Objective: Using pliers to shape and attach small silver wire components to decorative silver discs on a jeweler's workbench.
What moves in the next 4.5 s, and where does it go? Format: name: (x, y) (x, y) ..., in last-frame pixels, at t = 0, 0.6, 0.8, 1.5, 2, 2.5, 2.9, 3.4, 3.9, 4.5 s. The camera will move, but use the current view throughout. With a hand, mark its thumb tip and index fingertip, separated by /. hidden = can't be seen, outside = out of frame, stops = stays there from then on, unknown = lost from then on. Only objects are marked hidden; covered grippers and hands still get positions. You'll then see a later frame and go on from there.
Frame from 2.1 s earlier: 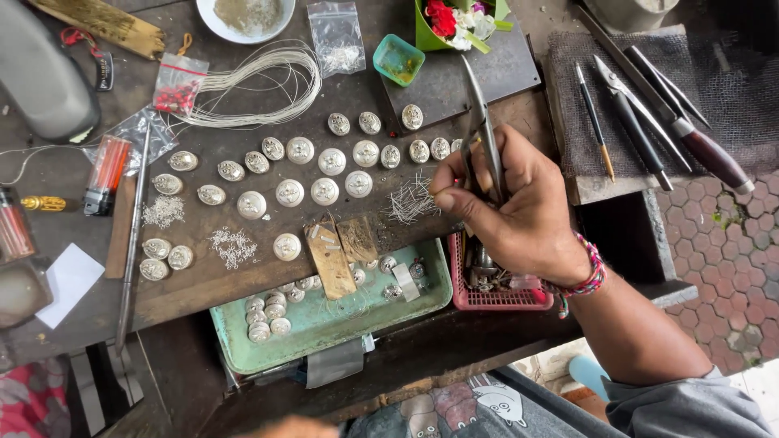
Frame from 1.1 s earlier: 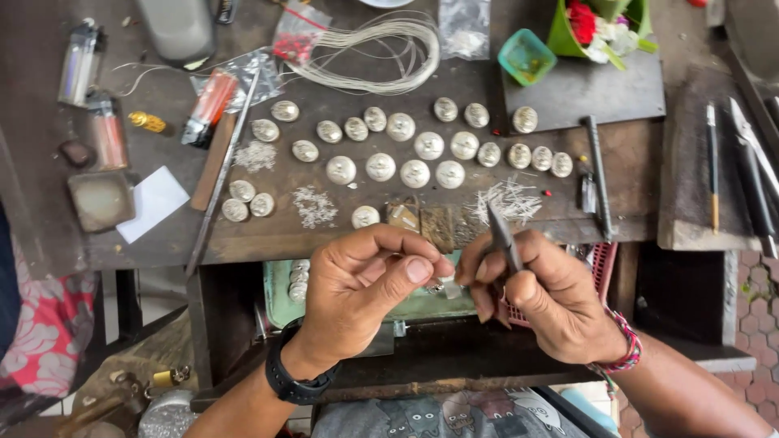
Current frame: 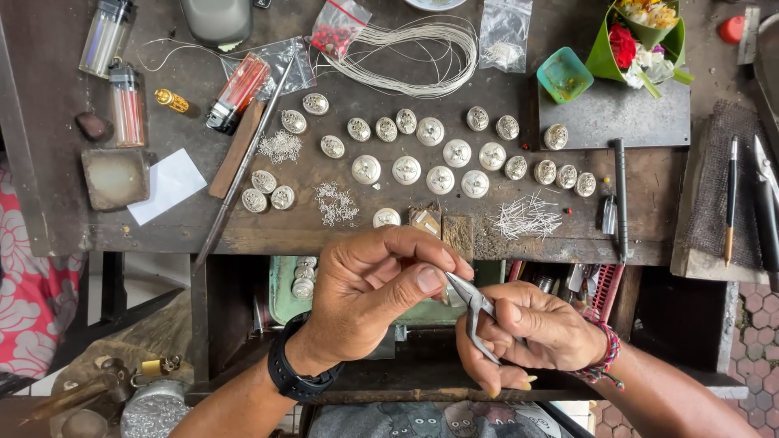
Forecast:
right hand: (505, 313)/(510, 341) (505, 321)/(512, 346) (507, 321)/(513, 346) (488, 325)/(490, 323) (486, 317)/(493, 306) (494, 313)/(489, 319) (494, 313)/(496, 315) (489, 314)/(492, 317) (515, 316)/(510, 349) (482, 311)/(490, 300)

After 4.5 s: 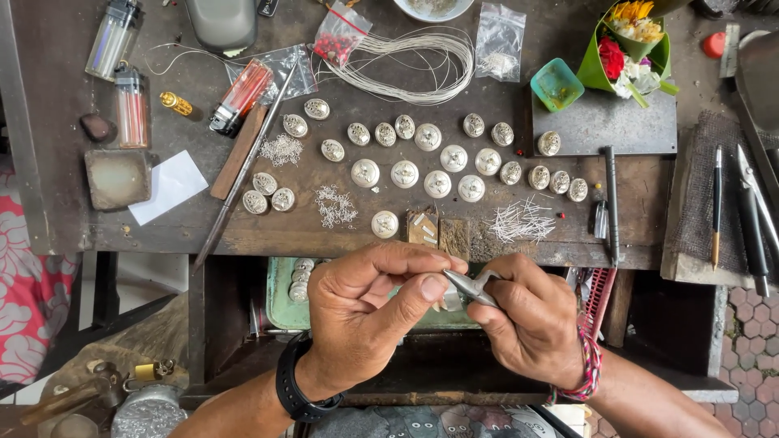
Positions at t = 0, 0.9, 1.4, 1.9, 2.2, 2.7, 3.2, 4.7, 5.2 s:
steel needle-nose pliers: (478, 293) (486, 294) (478, 288) (483, 291) (495, 293) (512, 300) (508, 294) (486, 295) (486, 295)
short silver wire piece: hidden hidden (443, 266) (444, 267) (450, 275) (462, 289) (460, 279) (447, 269) (448, 270)
left hand: (440, 281)/(443, 271) (444, 276)/(457, 265) (443, 276)/(453, 263) (438, 274)/(451, 266) (445, 273)/(450, 266) (457, 284)/(476, 282) (457, 285)/(471, 274) (442, 266)/(459, 265) (445, 268)/(460, 266)
right hand: (480, 309)/(488, 300) (494, 314)/(500, 310) (481, 306)/(492, 289) (492, 311)/(497, 314) (512, 317)/(507, 318) (540, 318)/(550, 327) (530, 313)/(533, 321) (497, 312)/(505, 318) (496, 315)/(504, 318)

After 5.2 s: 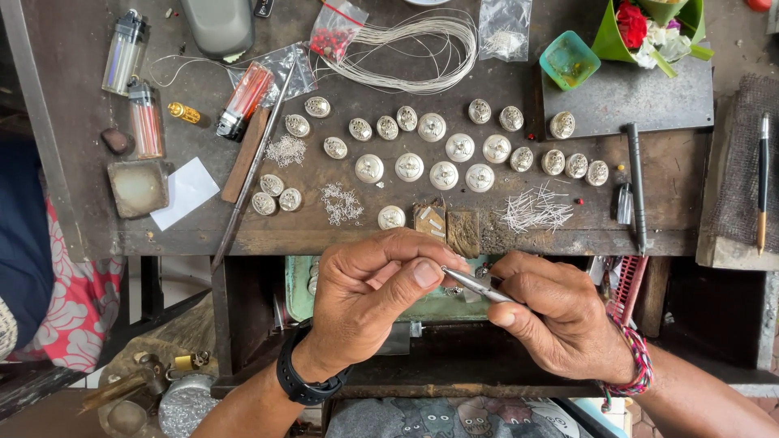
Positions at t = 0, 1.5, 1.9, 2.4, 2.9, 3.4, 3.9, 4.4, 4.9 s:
steel needle-nose pliers: (488, 292) (479, 296) (485, 296) (485, 297) (483, 297) (479, 299) (470, 302) (470, 301) (465, 295)
short silver wire piece: (444, 269) hidden hidden hidden hidden hidden hidden (426, 271) hidden
left hand: (437, 268)/(454, 265) (420, 261)/(440, 259) (430, 261)/(438, 257) (430, 265)/(439, 263) (432, 260)/(434, 259) (426, 261)/(429, 260) (419, 264)/(424, 259) (408, 268)/(427, 264) (415, 259)/(428, 270)
right hand: (497, 313)/(509, 315) (499, 308)/(520, 338) (514, 302)/(537, 335) (514, 304)/(537, 338) (510, 307)/(533, 340) (504, 312)/(525, 341) (487, 320)/(494, 352) (488, 318)/(494, 350) (484, 312)/(466, 349)

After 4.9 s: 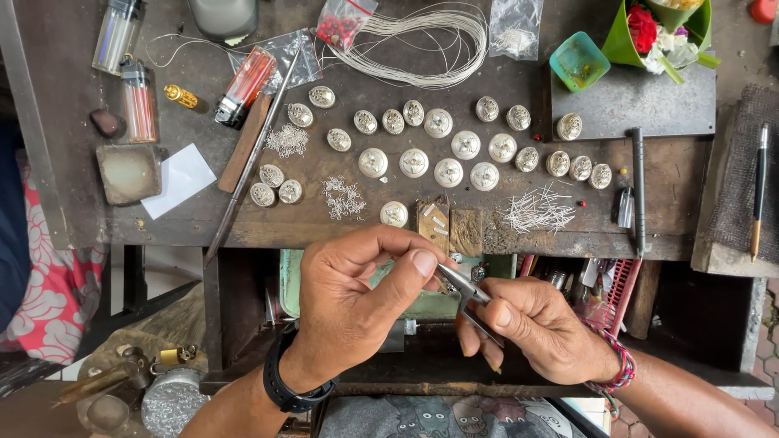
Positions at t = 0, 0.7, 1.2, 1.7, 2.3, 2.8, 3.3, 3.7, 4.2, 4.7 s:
steel needle-nose pliers: (472, 292) (479, 279) stops
left hand: (430, 253)/(440, 265) (427, 249)/(446, 250) stops
right hand: (494, 309)/(471, 346) (488, 300)/(492, 293) (484, 298)/(487, 288) (487, 297)/(495, 298) (491, 299)/(497, 299) (496, 298)/(500, 301) (496, 296)/(505, 308) (497, 294)/(508, 308) (495, 296)/(503, 307) (494, 296)/(499, 303)

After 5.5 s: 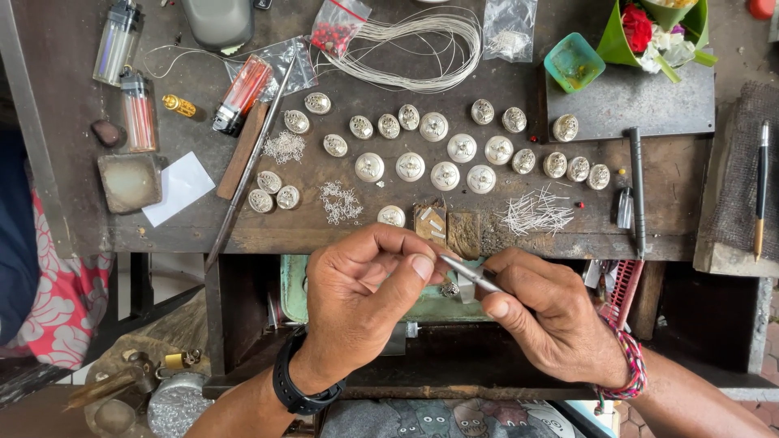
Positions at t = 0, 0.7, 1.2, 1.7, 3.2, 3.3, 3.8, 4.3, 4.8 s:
steel needle-nose pliers: (478, 281) (503, 282) (569, 269) (599, 279) (447, 358) (460, 355) (575, 268) outside outside
left hand: (427, 259)/(435, 257) (315, 250)/(321, 256) (298, 242)/(291, 237) (309, 264)/(314, 263) (323, 317)/(299, 367) (325, 317)/(302, 369) (357, 334)/(325, 376) (396, 362)/(356, 396) (379, 316)/(348, 365)
right hand: (493, 301)/(499, 311) (493, 302)/(506, 312) (536, 281)/(530, 271) (572, 262)/(550, 295) (457, 384)/(492, 357) (469, 379)/(502, 352) (578, 301)/(614, 293) outside outside

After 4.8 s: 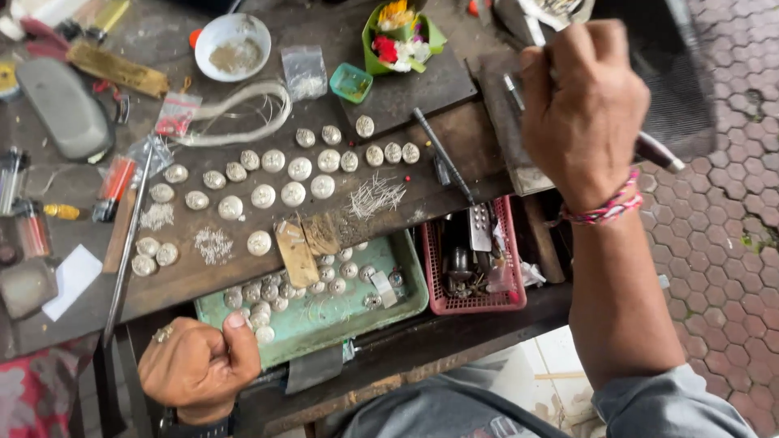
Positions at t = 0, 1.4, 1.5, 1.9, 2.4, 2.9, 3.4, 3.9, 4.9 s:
steel needle-nose pliers: (536, 27) (414, 143) (411, 146) (407, 140) (392, 160) (281, 244) (333, 242) (316, 241) (347, 269)
left hand: (229, 312)/(214, 366) (311, 270)/(284, 305) (321, 287)/(285, 314) (300, 293)/(285, 315) (303, 273)/(273, 300) (223, 244)/(200, 207) (202, 253)/(198, 219) (223, 242)/(233, 226) (296, 269)/(314, 259)
right hand: (531, 47)/(552, 62) (428, 150)/(451, 144) (424, 153)/(446, 144) (415, 149)/(445, 143) (407, 168)/(431, 165) (286, 249)/(315, 274) (342, 258)/(349, 281) (314, 253)/(332, 251) (321, 267)/(317, 262)

